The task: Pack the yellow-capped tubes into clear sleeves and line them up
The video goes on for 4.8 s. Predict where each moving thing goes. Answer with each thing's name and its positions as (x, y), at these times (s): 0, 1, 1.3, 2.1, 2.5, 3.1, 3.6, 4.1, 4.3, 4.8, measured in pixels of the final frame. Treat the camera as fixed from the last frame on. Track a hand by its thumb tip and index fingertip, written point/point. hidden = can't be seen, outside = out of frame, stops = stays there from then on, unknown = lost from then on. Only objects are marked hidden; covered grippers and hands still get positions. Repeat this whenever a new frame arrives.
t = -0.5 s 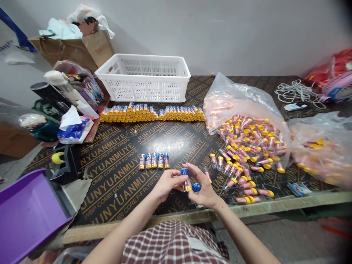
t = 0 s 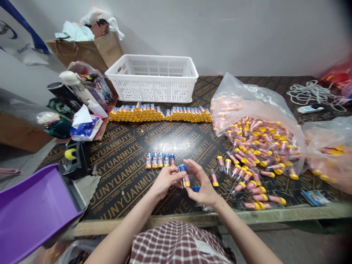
yellow-capped tube in blue printed sleeve: (184, 177) (165, 157) stops
yellow-capped pink tube: (214, 178) (214, 178) (213, 177) (211, 172) (203, 167) (189, 172) (191, 180) (159, 156) stops
clear sleeve with blue print: hidden hidden hidden (195, 181) (180, 162) (178, 163) (190, 177) (159, 154) stops
left hand: (186, 171)/(184, 174) (167, 156)/(162, 157) (167, 156)/(168, 158) (194, 182)/(189, 179) (182, 160)/(180, 162) (182, 160)/(180, 161) (195, 178)/(192, 177) (168, 157)/(161, 156) (160, 153)/(153, 153) (199, 193)/(196, 192)
right hand: (188, 187)/(190, 161) (187, 158)/(185, 154) (201, 158)/(200, 152) (216, 174)/(214, 170) (209, 176)/(210, 168) (199, 183)/(192, 175) (196, 190)/(194, 164) (206, 169)/(210, 153) (218, 162)/(221, 156) (218, 166)/(221, 152)

